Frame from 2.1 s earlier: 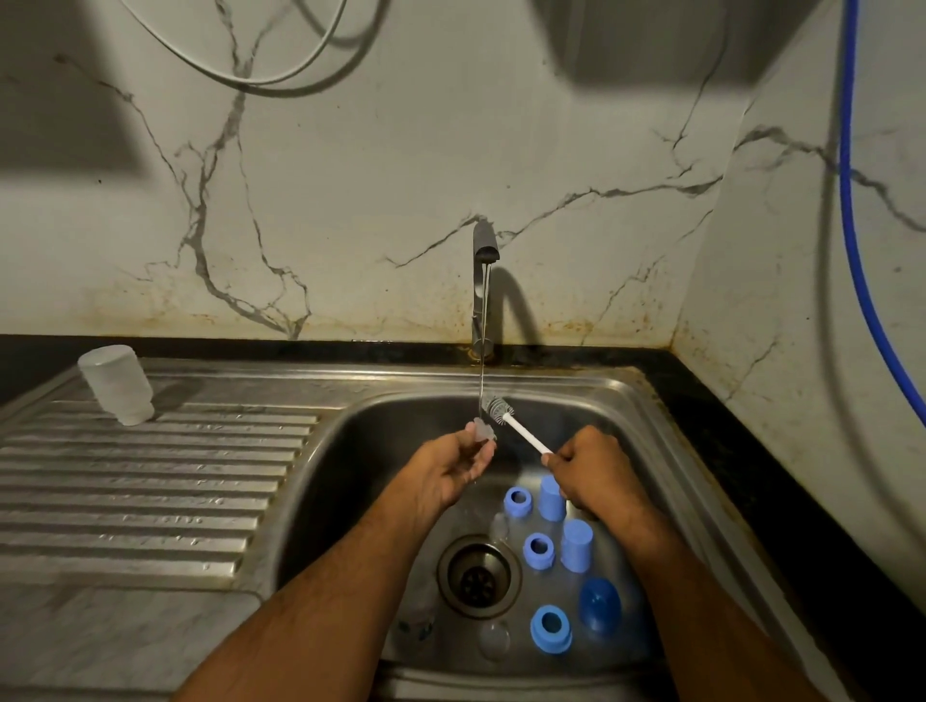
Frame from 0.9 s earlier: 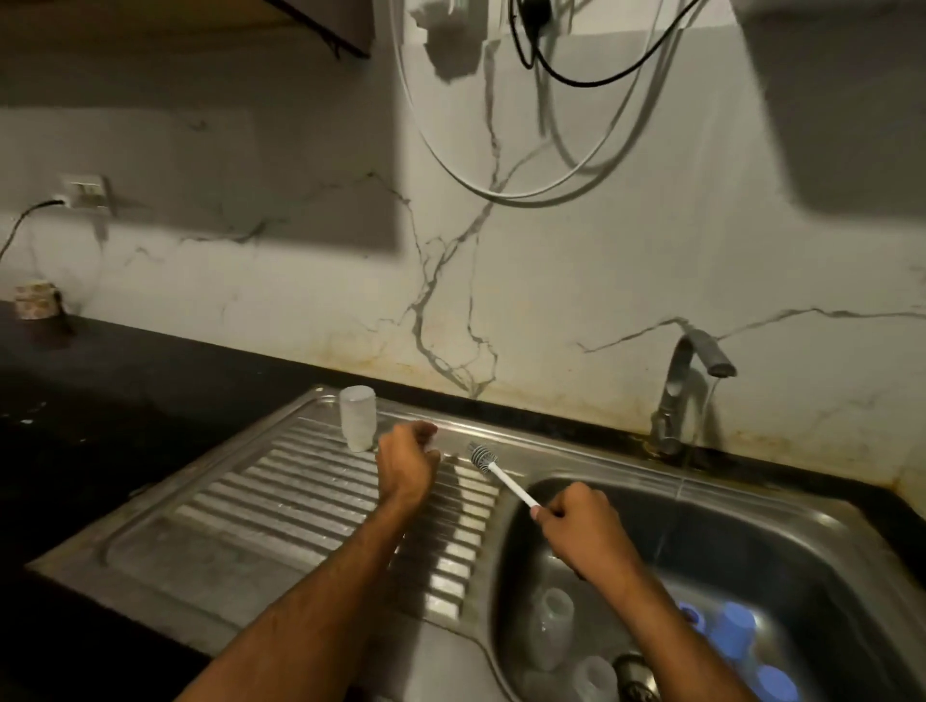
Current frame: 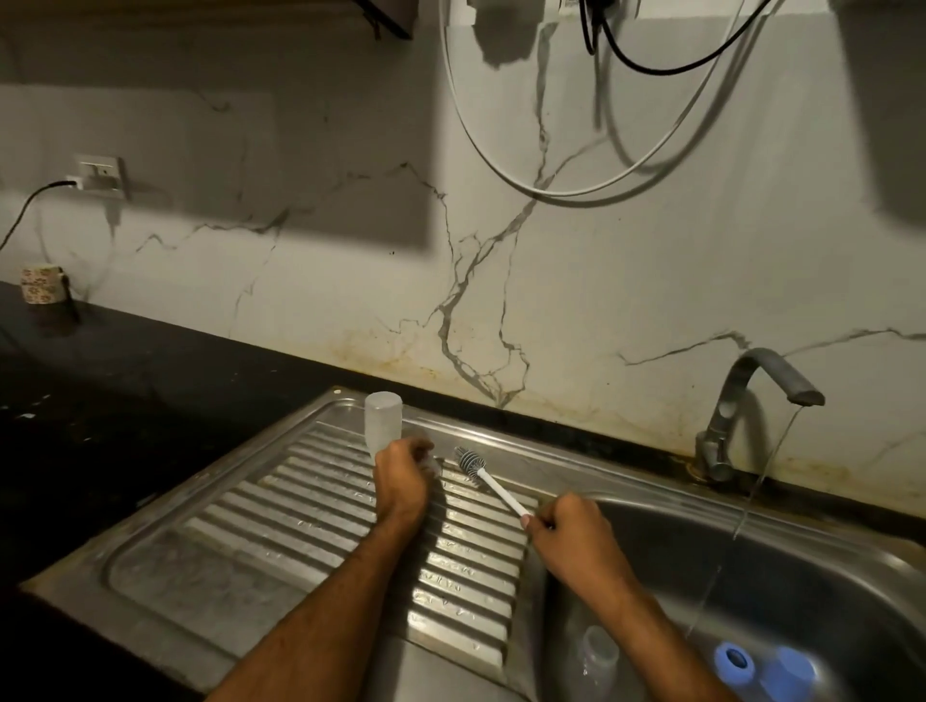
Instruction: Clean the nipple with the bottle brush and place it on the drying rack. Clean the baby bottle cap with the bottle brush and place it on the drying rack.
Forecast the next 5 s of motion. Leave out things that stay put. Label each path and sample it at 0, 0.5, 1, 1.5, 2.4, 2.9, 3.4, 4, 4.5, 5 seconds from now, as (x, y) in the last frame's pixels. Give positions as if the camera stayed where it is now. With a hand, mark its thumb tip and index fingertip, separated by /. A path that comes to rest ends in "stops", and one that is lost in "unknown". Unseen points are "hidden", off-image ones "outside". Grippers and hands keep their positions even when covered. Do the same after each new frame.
white and grey bottle brush: (512, 502) (526, 507) (613, 540) (812, 620) (873, 649) (879, 655) (866, 654) (847, 644) (820, 620) (805, 611)
periwinkle blue bottle ring: (734, 664) (734, 664) (734, 664) (734, 664) (734, 664) (741, 668) (713, 600) (686, 574) (653, 550) (660, 545)
left hand: (423, 457)/(430, 441) (429, 459)/(425, 439) (467, 469)/(463, 443) (638, 546)/(631, 521) (741, 655)/(716, 632) (754, 671)/(731, 648) (733, 609)/(714, 602) (688, 563)/(691, 557) (647, 533)/(647, 536) (654, 529)/(658, 531)
right hand: (521, 515)/(528, 533) (537, 519)/(544, 533) (631, 573)/(625, 566) (847, 661)/(857, 665) (916, 674)/(917, 685) (914, 680)/outside (903, 688)/outside (875, 666)/outside (839, 625)/(837, 626) (828, 611)/(825, 615)

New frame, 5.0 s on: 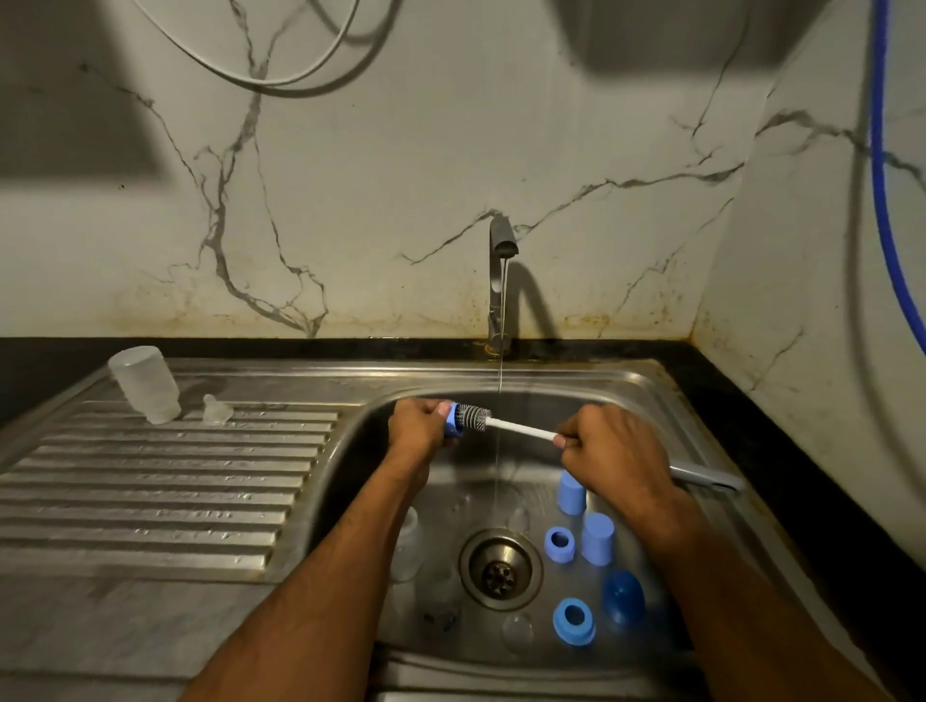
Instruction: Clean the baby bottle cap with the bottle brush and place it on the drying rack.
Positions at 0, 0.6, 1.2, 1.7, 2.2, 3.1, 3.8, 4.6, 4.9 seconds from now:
white and grey bottle brush: (544, 434) (540, 448) (544, 430) (541, 448) (541, 445) (576, 441) (514, 436) stops
left hand: (443, 408)/(450, 408) (442, 408)/(450, 406) (448, 406)/(452, 403) (444, 409)/(450, 404) (441, 410)/(450, 408) (447, 433)/(448, 416) (446, 425)/(450, 419) (433, 428)/(444, 412) (446, 419)/(455, 409)
right hand: (557, 428)/(560, 433) (555, 443)/(561, 447) (564, 429)/(563, 433) (556, 447)/(565, 458) (553, 448)/(558, 455) (592, 446)/(597, 465) (528, 441)/(531, 456) (534, 449)/(535, 463) (530, 448)/(535, 464)

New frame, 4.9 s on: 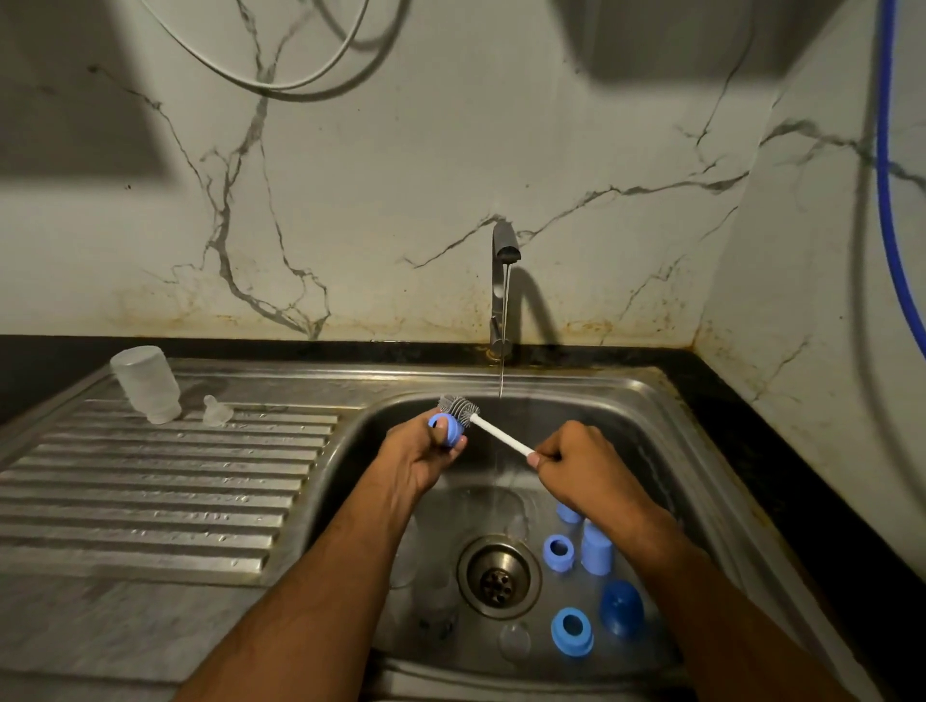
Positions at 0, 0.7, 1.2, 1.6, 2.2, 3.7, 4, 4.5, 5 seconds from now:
white and grey bottle brush: (518, 446) (521, 448) (525, 449) (525, 450) (525, 450) (543, 445) (523, 448) (533, 447) (552, 449)
periwinkle blue bottle ring: (446, 428) (450, 433) (460, 438) (439, 424) (463, 439) (466, 429) (466, 429) (455, 423) (455, 421)
left hand: (446, 424)/(455, 414) (453, 443)/(461, 426) (463, 437)/(470, 428) (451, 436)/(455, 421) (462, 445)/(475, 433) (460, 443)/(466, 429) (464, 441)/(465, 435) (453, 429)/(452, 416) (456, 434)/(454, 420)
right hand: (530, 454)/(535, 471) (534, 455)/(539, 475) (538, 458)/(545, 477) (538, 457)/(542, 476) (537, 455)/(537, 462) (556, 453)/(568, 469) (537, 453)/(542, 467) (547, 453)/(556, 470) (567, 456)/(575, 471)

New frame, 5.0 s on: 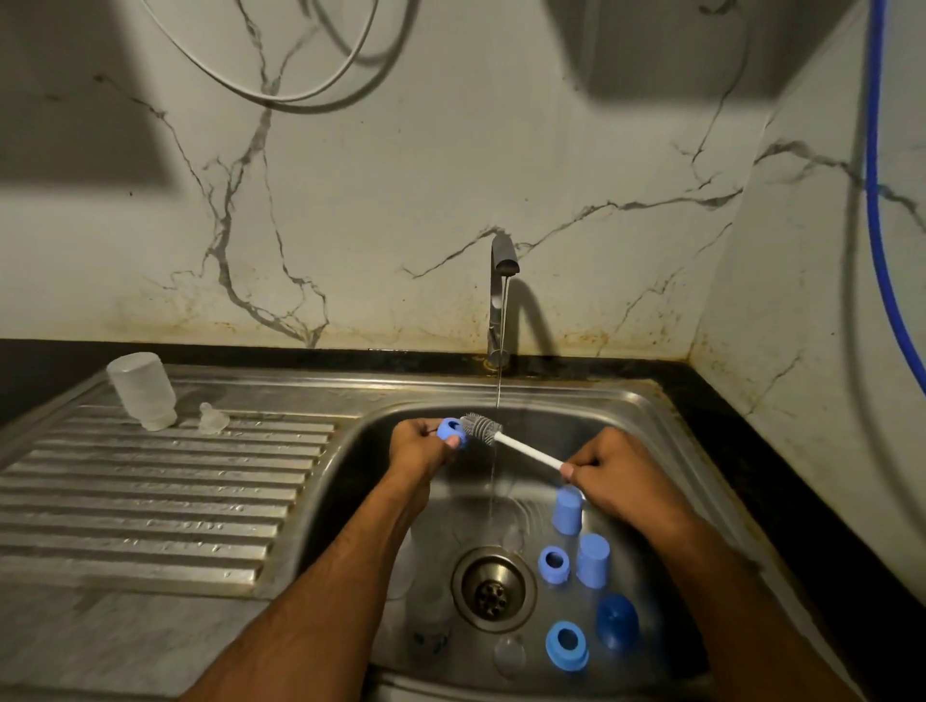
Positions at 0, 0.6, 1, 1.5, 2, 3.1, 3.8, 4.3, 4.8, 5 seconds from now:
white and grey bottle brush: (548, 460) (556, 461) (544, 477) (542, 464) (545, 466) (548, 469) (568, 458) (574, 447) (536, 471) (550, 461)
periwinkle blue bottle ring: (451, 431) (460, 427) (465, 445) (458, 432) (460, 438) (460, 439) (451, 434) (451, 435) (469, 440) (469, 444)
left hand: (453, 444)/(450, 430) (458, 430)/(465, 423) (462, 458)/(469, 435) (454, 444)/(465, 426) (459, 447)/(465, 430) (459, 446)/(467, 429) (452, 442)/(455, 430) (446, 428)/(458, 434) (466, 454)/(471, 447) (466, 459)/(471, 450)
right hand: (563, 467)/(571, 482) (567, 468)/(575, 477) (558, 476)/(565, 492) (556, 465)/(566, 478) (558, 470)/(566, 481) (563, 468)/(577, 484) (579, 469)/(581, 467) (583, 459)/(589, 467) (551, 474)/(559, 491) (564, 468)/(563, 469)

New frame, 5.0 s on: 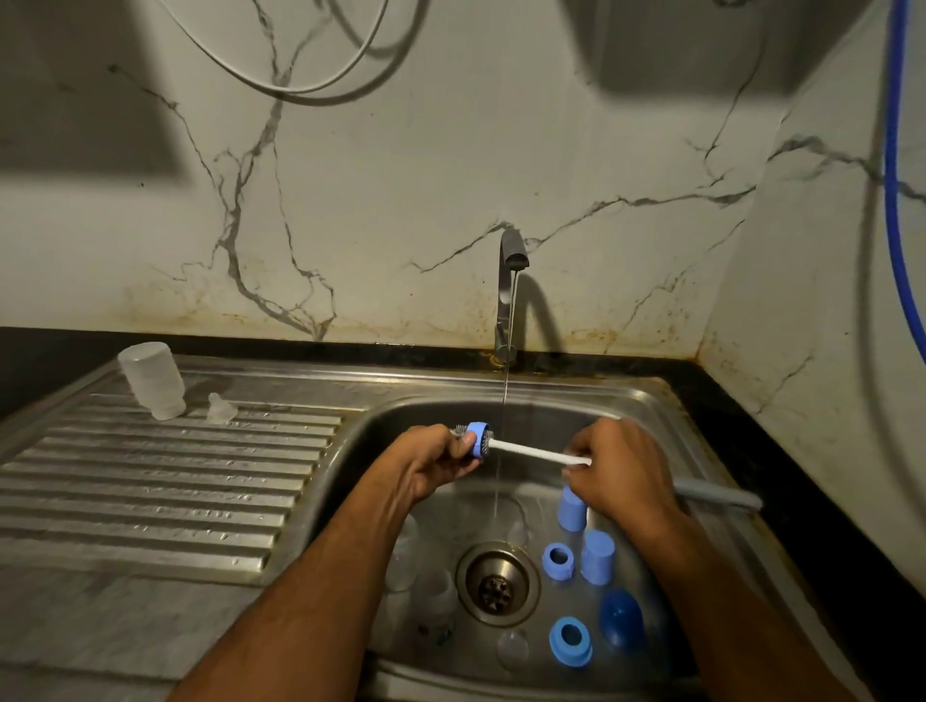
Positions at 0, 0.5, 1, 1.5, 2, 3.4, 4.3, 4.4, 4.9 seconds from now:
white and grey bottle brush: (557, 457) (577, 457) (553, 461) (576, 455) (601, 444) stops
periwinkle blue bottle ring: (476, 439) (475, 439) (477, 443) (468, 436) (481, 438) (511, 432) (491, 432) (490, 431) (500, 427)
left hand: (472, 453)/(477, 445) (469, 448)/(477, 443) (472, 456)/(477, 447) (460, 454)/(470, 447) (470, 446)/(481, 440) (498, 446)/(507, 435) (483, 446)/(486, 442) (480, 447)/(484, 443) (491, 429)/(495, 426)
right hand: (571, 465)/(570, 466) (591, 467)/(586, 459) (565, 466)/(568, 474) (591, 462)/(588, 461) (612, 462)/(617, 458) (625, 458)/(628, 453) stops

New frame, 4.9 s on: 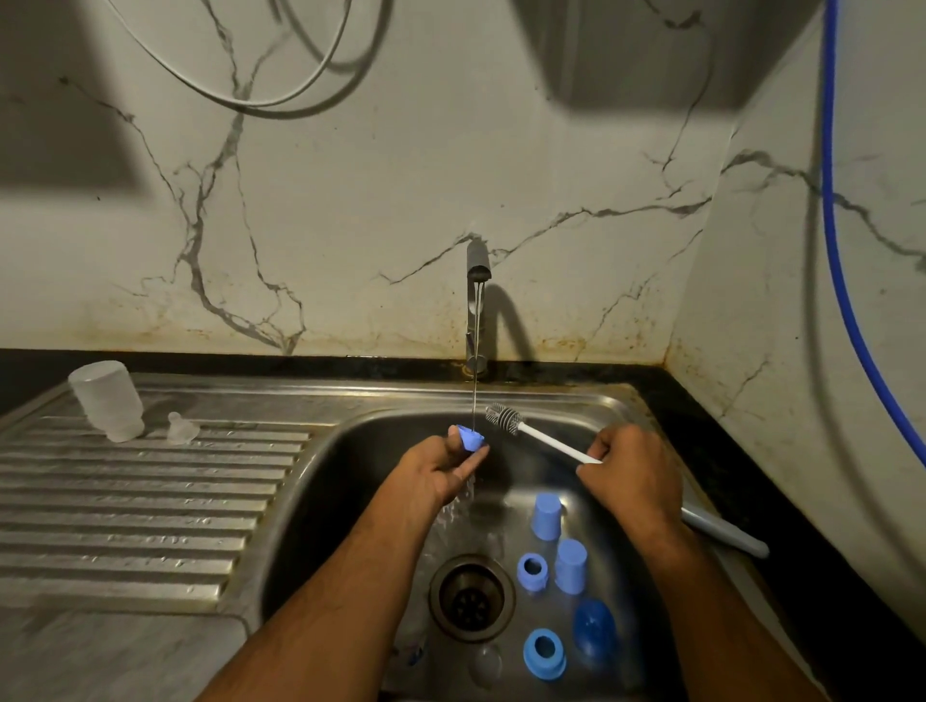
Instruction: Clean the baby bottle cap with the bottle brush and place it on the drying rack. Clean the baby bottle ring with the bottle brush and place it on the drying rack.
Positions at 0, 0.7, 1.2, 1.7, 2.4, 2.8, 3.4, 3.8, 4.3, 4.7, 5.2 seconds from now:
white and grey bottle brush: (573, 453) (573, 455) (573, 456) (571, 457) (557, 472) (500, 468) (366, 449) (350, 449) (350, 448) (359, 445) (465, 453)
periwinkle blue bottle ring: (470, 439) (463, 441) (473, 437) (461, 441) (459, 451) (378, 423) (232, 425) (228, 430) stops
left hand: (461, 441)/(466, 437) (457, 433)/(474, 437) (470, 427)/(481, 435) (454, 437)/(472, 438) (472, 462)/(449, 441) (397, 429)/(372, 412) (228, 423)/(224, 405) (231, 427)/(219, 412) (230, 427)/(218, 413) (222, 425)/(204, 398) (335, 424)/(324, 399)
right hand: (591, 465)/(590, 458) (589, 466)/(588, 461) (589, 466)/(590, 463) (589, 467)/(589, 463) (567, 480)/(572, 478) (507, 477)/(516, 485) (369, 456)/(371, 458) (353, 459)/(360, 463) (353, 457)/(360, 461) (361, 455)/(368, 457) (473, 464)/(483, 468)

